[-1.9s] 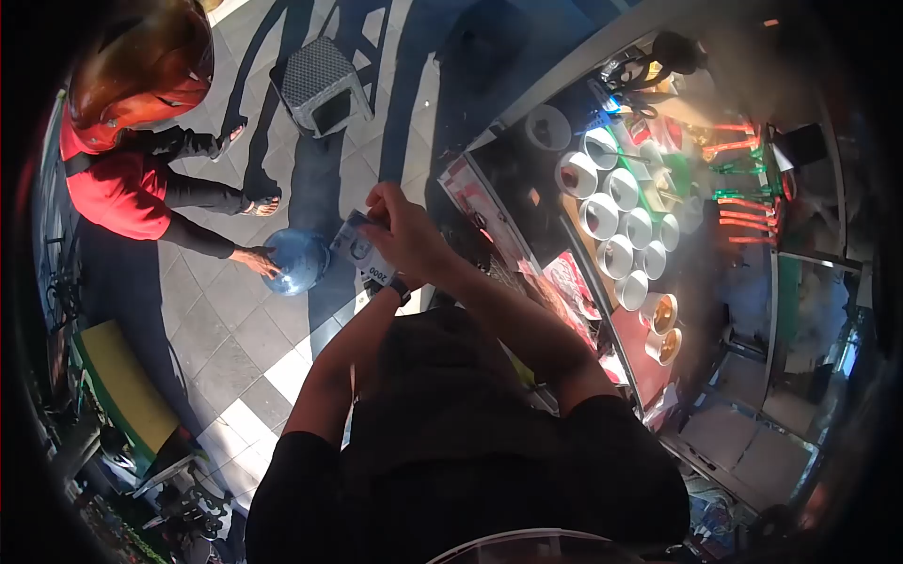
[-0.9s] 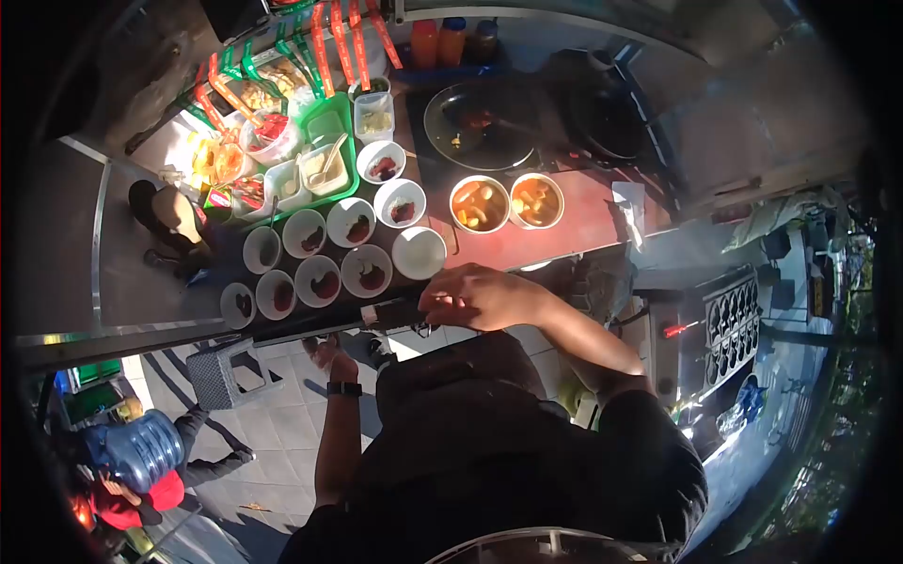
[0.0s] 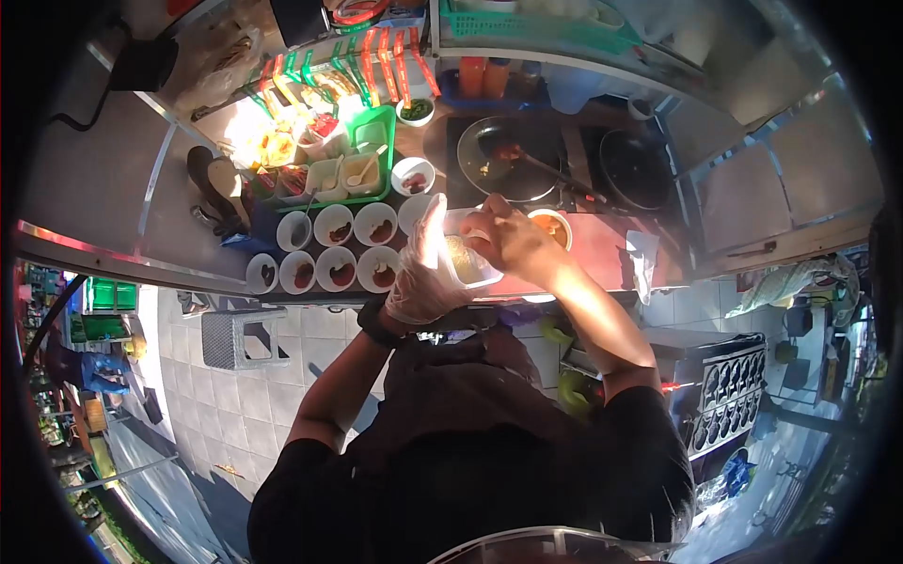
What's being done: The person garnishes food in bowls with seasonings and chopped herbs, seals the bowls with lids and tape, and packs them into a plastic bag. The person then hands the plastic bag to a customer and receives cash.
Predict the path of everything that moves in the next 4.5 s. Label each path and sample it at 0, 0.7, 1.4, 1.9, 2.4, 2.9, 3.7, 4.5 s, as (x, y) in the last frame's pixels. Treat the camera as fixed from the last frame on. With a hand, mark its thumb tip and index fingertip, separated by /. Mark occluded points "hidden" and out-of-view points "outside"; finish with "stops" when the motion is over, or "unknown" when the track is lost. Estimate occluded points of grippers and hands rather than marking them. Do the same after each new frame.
clear square seasoning container: (470, 255) (488, 285) (446, 289) (463, 288) (518, 281) (507, 291) (480, 186) (408, 136)
small metal spoon: (463, 238) (510, 265) (507, 213) (512, 213) (547, 251) (557, 204) (493, 169) hidden
left hand: (490, 289)/(438, 198) (501, 323)/(476, 230) (475, 319)/(424, 247) (494, 318)/(442, 246) (549, 314)/(512, 232) (538, 317)/(506, 239) (503, 210)/(434, 152) (444, 296)/(434, 272)
right hand: (474, 247)/(462, 227) (525, 263)/(518, 258) (521, 203)/(517, 201) (529, 202)/(523, 200) (557, 246)/(553, 244) (582, 206)/(578, 204) (487, 152)/(485, 154) (409, 106)/(403, 105)

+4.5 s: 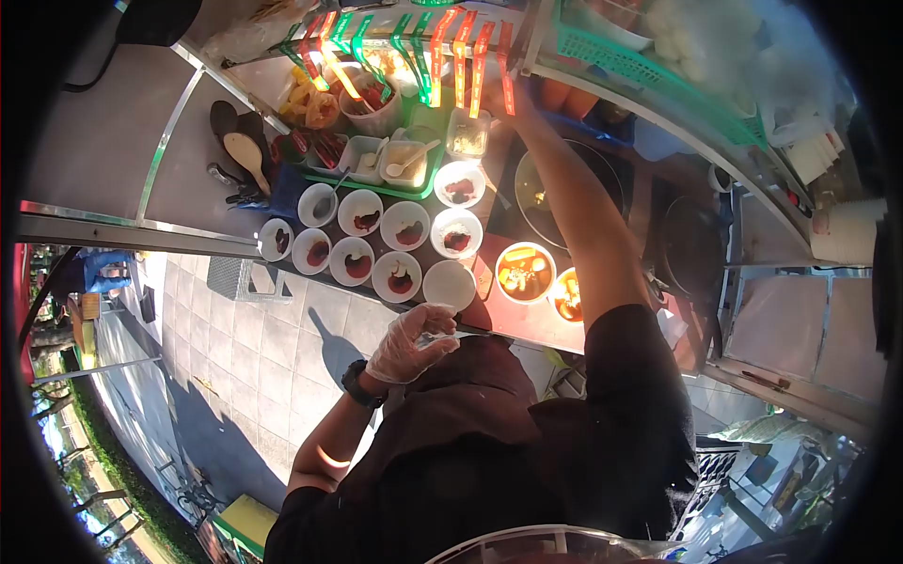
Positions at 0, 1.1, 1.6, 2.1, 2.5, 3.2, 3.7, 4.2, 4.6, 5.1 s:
small red-handled knife: hidden hidden hidden hidden hidden hidden (786, 188) (784, 175) (816, 225) (725, 367)
left hand: (453, 346)/(451, 314) (514, 273)/(515, 269) (552, 294)/(567, 279) (560, 290)/(579, 285) (555, 278)/(574, 275) (524, 278)/(540, 271) (609, 273)/(636, 263) (746, 62)/(740, 35) (739, 73)/(726, 51) (697, 334)/(698, 321)
right hand: (479, 97)/(473, 94) (540, 271)/(540, 262) (595, 295)/(592, 294) (596, 291)/(590, 283) (597, 302)/(587, 297) (613, 309)/(613, 302) (608, 307)/(611, 292) (751, 195)/(763, 179) (793, 240)/(805, 225) (710, 372)/(714, 373)

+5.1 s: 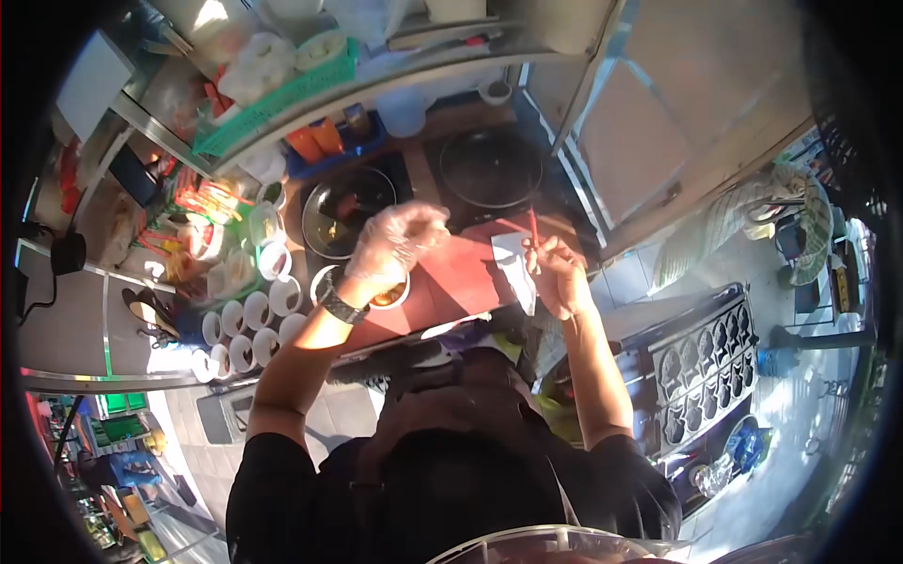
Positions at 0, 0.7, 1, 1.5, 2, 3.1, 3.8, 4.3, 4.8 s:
small red-handled knife: (533, 234) (492, 288) (485, 285) (483, 285) (491, 277) (491, 283) (493, 284) (496, 295) (504, 291)
small peeled egg: hidden (469, 290) (468, 287) (471, 286) (388, 279) stops
left hand: (439, 232)/(441, 220) (472, 296)/(468, 264) (470, 294)/(465, 263) (477, 289)/(476, 283) (386, 278)/(384, 267) (381, 284)/(391, 276) (302, 141)/(309, 127) (327, 43)/(327, 37) (336, 36)/(328, 23)
right hand: (541, 252)/(546, 249) (495, 286)/(496, 281) (490, 285)/(490, 281) (499, 284)/(494, 279) (503, 278)/(503, 274) (501, 286)/(501, 282) (502, 285)/(503, 282) (507, 296)/(506, 293) (514, 291)/(512, 287)

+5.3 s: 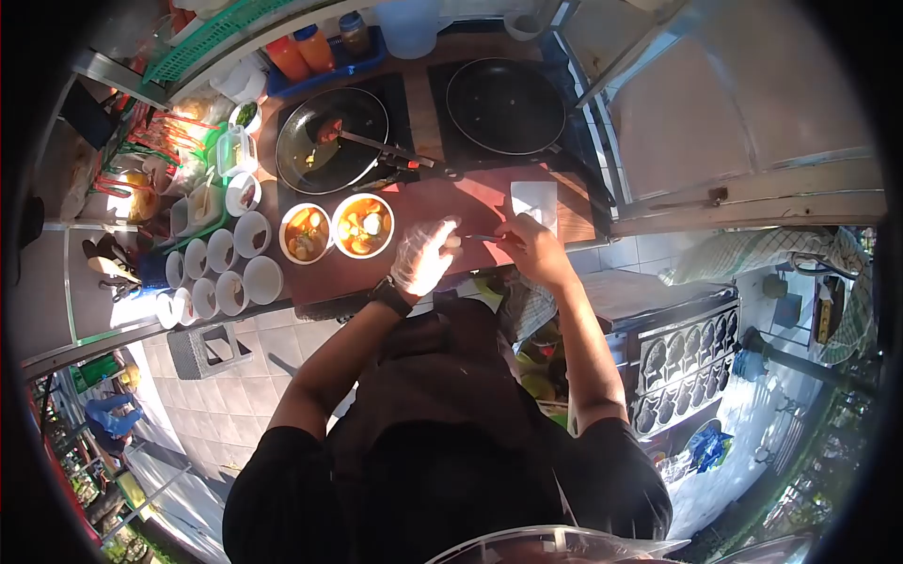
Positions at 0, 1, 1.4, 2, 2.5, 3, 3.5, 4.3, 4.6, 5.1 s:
small red-handled knife: (488, 237) (464, 235) (461, 238) (456, 239) (487, 242) (469, 245) (456, 245) (465, 249) (461, 257) (464, 262)
white paper tissue: (535, 204) (454, 228) (450, 229) (447, 230) (495, 209) stops
small peeled egg: (453, 241) hidden hidden hidden (445, 243) (444, 247) (441, 250) (298, 237) stops
left hand: (457, 247)/(456, 221) (456, 247)/(439, 206) (456, 247)/(438, 209) (461, 253)/(446, 213) (454, 257)/(446, 214) (449, 256)/(443, 220) (452, 252)/(455, 233) (303, 238)/(304, 225) stops
right hand: (501, 244)/(501, 236) (458, 241)/(462, 231) (459, 246)/(458, 231) (453, 241)/(453, 228) (495, 219)/(500, 193) (475, 251)/(474, 246) (468, 248)/(468, 248) (473, 253)/(476, 247) (471, 264)/(474, 259) (474, 268)/(477, 260)

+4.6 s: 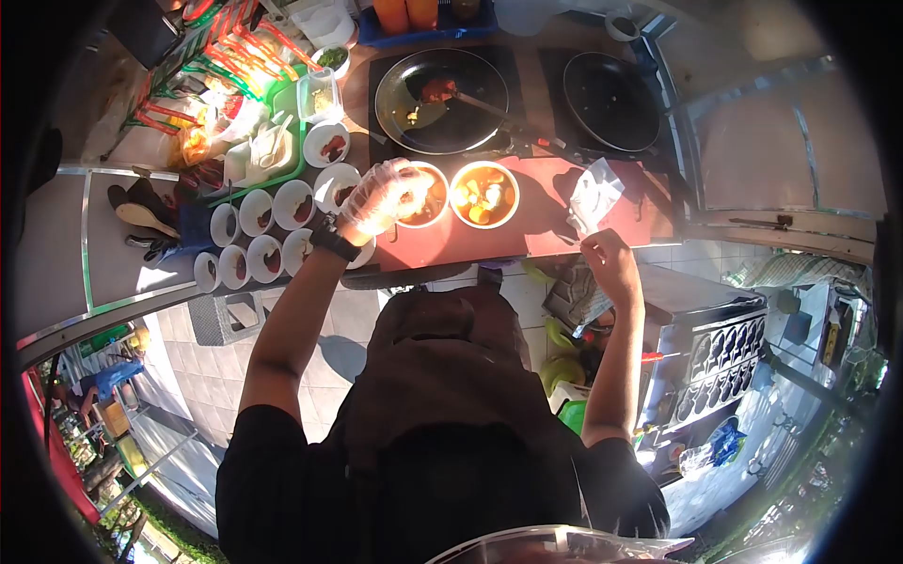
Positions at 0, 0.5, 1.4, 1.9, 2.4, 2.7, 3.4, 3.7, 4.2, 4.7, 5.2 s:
small red-handled knife: (577, 240) (577, 244) (587, 240) (576, 218) hidden hidden hidden hidden hidden hidden (583, 218)
stack of clear plastic lids: hidden hidden hidden hidden hidden hidden hidden hidden (83, 286) (286, 272) (371, 326)
left hand: (418, 197)/(426, 185) (419, 198)/(425, 182) (401, 206)/(413, 187) (387, 189)/(393, 179) (238, 254)/(218, 253) (69, 168)/(53, 183) unknown
right hand: (586, 248)/(588, 243) (586, 252)/(588, 244) (596, 246)/(598, 242) (576, 220)/(574, 208) (399, 337)/(392, 324) unknown

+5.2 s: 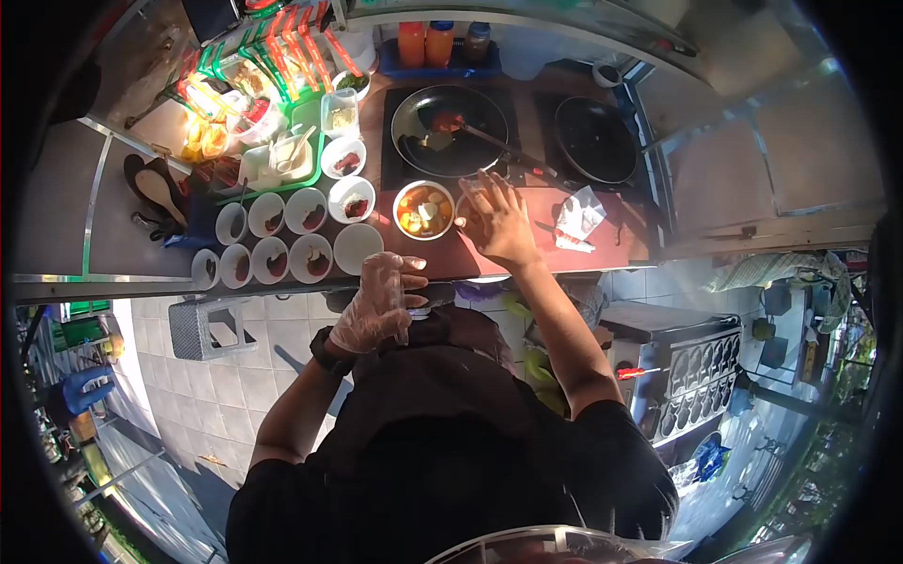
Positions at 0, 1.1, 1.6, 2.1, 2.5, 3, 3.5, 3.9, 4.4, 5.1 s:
stack of clear plastic lids: (399, 303) (326, 301) (332, 311) (346, 306) (370, 301) (373, 298) (352, 290) (314, 291) (245, 271) hidden
clear round plastic lid: hidden hidden hidden hidden hidden hidden hidden (415, 206) (408, 215) (384, 223)
left hand: (402, 320)/(400, 255) (369, 341)/(352, 277) (365, 349)/(358, 296) (376, 353)/(369, 289) (396, 342)/(390, 277) (396, 334)/(394, 280) (383, 329)/(366, 275) (349, 321)/(320, 268) (280, 301)/(238, 244) unknown
right hand: (458, 221)/(466, 181) (347, 293)/(350, 286) (357, 312)/(358, 298) (369, 307)/(369, 296) (383, 298)/(385, 307) (387, 288)/(384, 298) (374, 289)/(370, 289) (435, 194)/(431, 183) (381, 215)/(391, 177) (344, 215)/(358, 166)

